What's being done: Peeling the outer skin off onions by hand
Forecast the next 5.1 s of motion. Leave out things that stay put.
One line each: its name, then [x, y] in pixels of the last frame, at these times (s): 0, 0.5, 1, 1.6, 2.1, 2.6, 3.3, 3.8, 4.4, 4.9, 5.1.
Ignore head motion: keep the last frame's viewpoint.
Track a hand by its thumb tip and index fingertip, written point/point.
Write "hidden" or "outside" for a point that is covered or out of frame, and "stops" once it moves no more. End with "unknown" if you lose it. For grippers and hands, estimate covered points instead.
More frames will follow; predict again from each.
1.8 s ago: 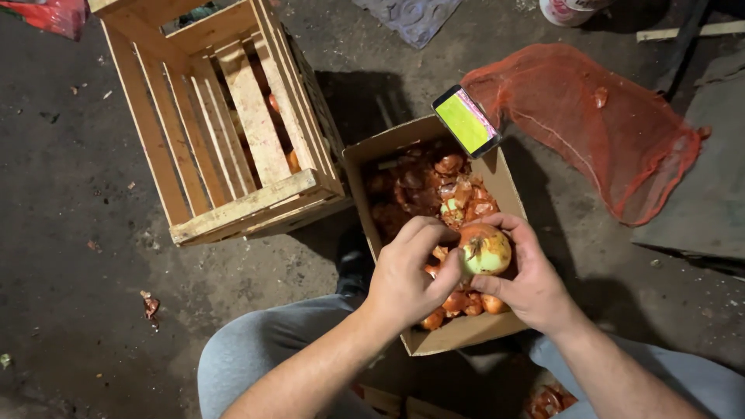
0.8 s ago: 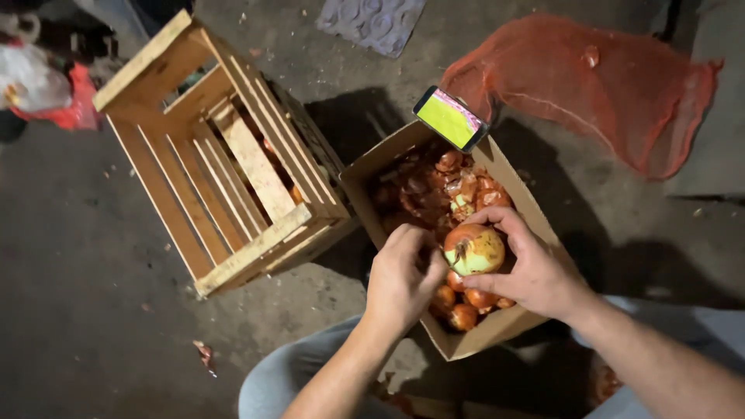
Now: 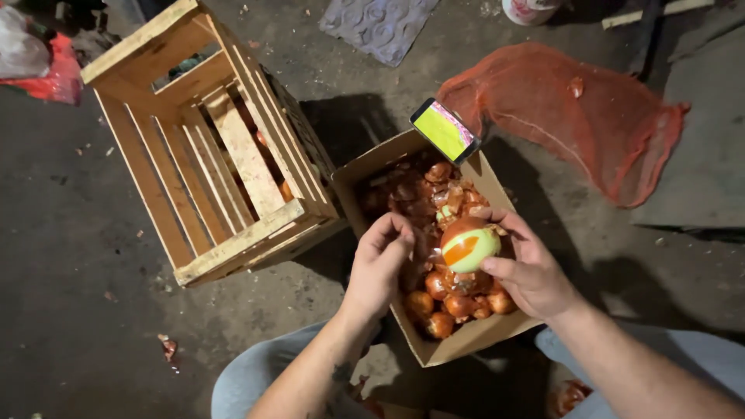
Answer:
yellow onion: [470, 246] [469, 249] [461, 256] [458, 251] [462, 257] [458, 260] [459, 260] [462, 258] [500, 235] [480, 259] [475, 261]
left hand: [405, 236]/[406, 241] [428, 245]/[430, 225] [429, 263]/[429, 217] [421, 248]/[429, 235] [447, 267]/[450, 258] [427, 248]/[431, 244] [444, 270]/[434, 254] [440, 269]/[435, 247] [404, 248]/[410, 234] [448, 265]/[449, 242] [453, 272]/[450, 247]
right hand: [472, 270]/[474, 215] [450, 281]/[466, 220] [452, 285]/[457, 230] [448, 285]/[464, 225] [450, 291]/[460, 236] [450, 291]/[461, 237] [457, 293]/[456, 239] [458, 291]/[466, 236] [532, 246]/[491, 200] [476, 300]/[470, 226] [473, 300]/[469, 229]

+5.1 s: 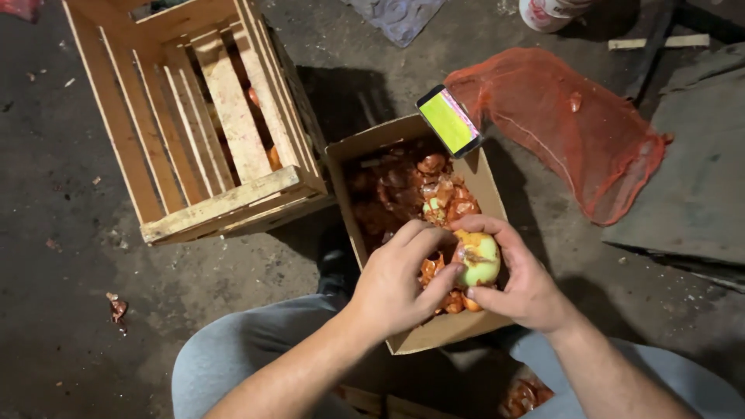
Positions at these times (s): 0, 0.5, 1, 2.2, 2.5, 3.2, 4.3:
yellow onion: [476, 258] [473, 262] [474, 262] [479, 256] [484, 257] [467, 271] [486, 238]
left hand: [456, 268]/[455, 242] [457, 268]/[449, 248] [443, 255]/[449, 246] [416, 243]/[409, 239] [408, 235]/[422, 216] [442, 256]/[445, 246] [465, 283]/[448, 231]
right hand: [467, 297]/[470, 225] [463, 300]/[465, 235] [458, 304]/[465, 237] [463, 298]/[484, 228] [474, 300]/[490, 231] [455, 309]/[464, 244] [523, 231]/[481, 222]

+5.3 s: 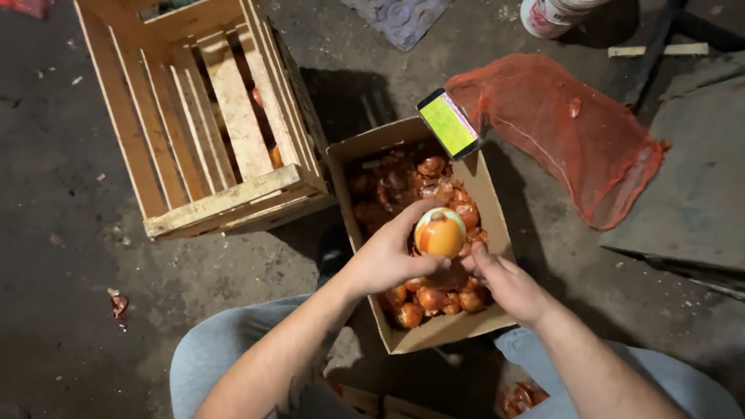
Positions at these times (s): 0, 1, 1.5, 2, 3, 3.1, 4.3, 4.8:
yellow onion: [440, 234] [442, 262] [444, 267] [446, 267] [444, 288] [437, 293] [442, 283] [439, 283]
left hand: [447, 269]/[444, 205] [427, 231]/[457, 244] [429, 233]/[460, 252] [433, 241]/[458, 251] [431, 272]/[463, 247] [424, 278]/[453, 243] [417, 271]/[452, 226] [422, 271]/[455, 226]
right hand: [473, 244]/[450, 272] [465, 273]/[468, 258] [468, 273]/[468, 261] [468, 267]/[471, 266] [479, 260]/[480, 265] [479, 252]/[482, 258] [470, 287]/[468, 274] [482, 262]/[480, 264]

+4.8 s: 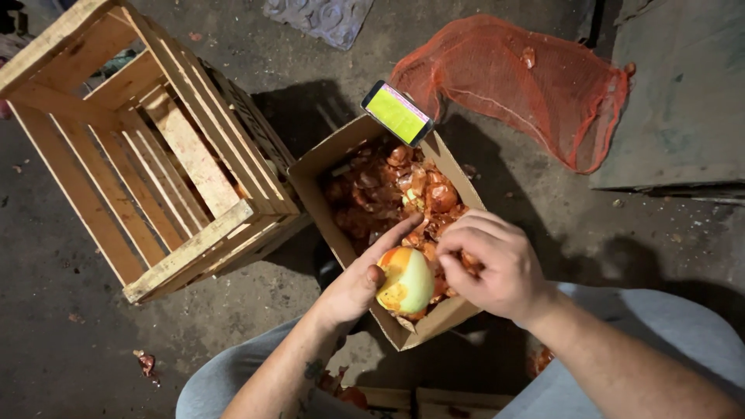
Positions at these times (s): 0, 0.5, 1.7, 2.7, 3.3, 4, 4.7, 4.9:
yellow onion: [404, 280] [406, 282] [408, 257] [420, 244] [421, 239] [418, 247] stops
left hand: [374, 275]/[418, 216] [375, 273]/[420, 218] [384, 219]/[409, 210] [409, 263]/[404, 214] [413, 259]/[404, 240] [407, 250]/[388, 215] [400, 239]/[397, 210] [393, 239]/[391, 209]
right hand: [437, 253]/[438, 254] [430, 278]/[433, 265] [417, 306]/[409, 220] [424, 278]/[421, 214] [428, 275]/[426, 208] [424, 276]/[418, 219] [420, 283]/[423, 214] [424, 286]/[426, 214]

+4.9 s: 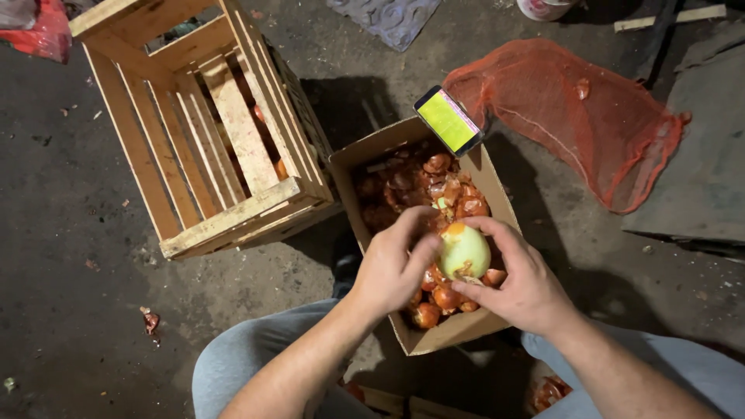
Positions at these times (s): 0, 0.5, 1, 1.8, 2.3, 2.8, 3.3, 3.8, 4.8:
yellow onion: [462, 253] [468, 247] [472, 249] [497, 223] [224, 75] stops
large orange-skinned onion: hidden hidden hidden hidden hidden hidden hidden [422, 231] [480, 219]
left hand: [435, 242]/[434, 213] [450, 255]/[440, 230] [424, 232]/[430, 226] [425, 267]/[428, 254] [415, 291]/[409, 282] [361, 275]/[352, 273] [442, 272]/[428, 249] [417, 232]/[407, 214] [456, 240]/[459, 202]
right hand: [454, 293]/[467, 223] [456, 292]/[468, 222] [462, 287]/[470, 220] [489, 225]/[494, 216] [459, 201]/[454, 154] [474, 236]/[496, 163] [438, 254]/[449, 209] [422, 240]/[438, 209] [510, 175]/[461, 206]

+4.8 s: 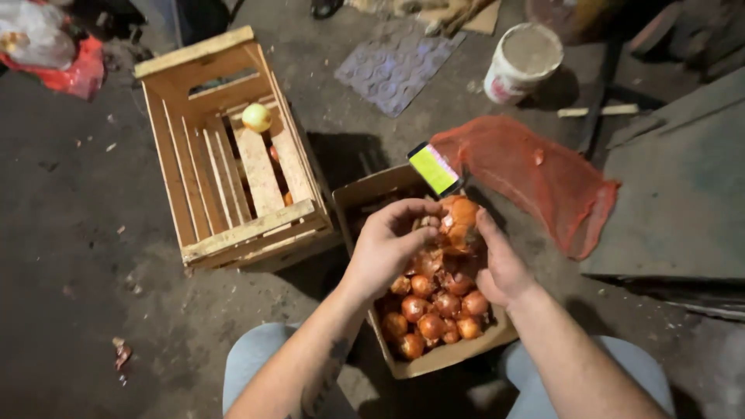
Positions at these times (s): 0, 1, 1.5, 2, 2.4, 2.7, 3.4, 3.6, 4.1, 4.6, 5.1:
large orange-skinned onion: [458, 222] [447, 234] [449, 231] [444, 242] [447, 247] [450, 245] [448, 238] [448, 243] [450, 243] [456, 250] [433, 256]
left hand: [441, 236]/[443, 209] [399, 241]/[404, 228] [429, 239]/[433, 223] [417, 233]/[416, 231] [389, 221]/[389, 220] [432, 247]/[423, 232] [429, 261]/[418, 265] [427, 261]/[420, 271] [393, 231]/[392, 237] [370, 248]/[370, 244] [431, 266]/[429, 226]
right hand: [479, 189]/[443, 217] [475, 223]/[457, 204] [460, 224]/[466, 217] [441, 242]/[449, 224] [456, 243]/[446, 219] [456, 253]/[451, 222] [436, 262]/[453, 219] [439, 267]/[454, 222] [444, 266]/[455, 221] [477, 263]/[453, 218] [429, 293]/[435, 231]

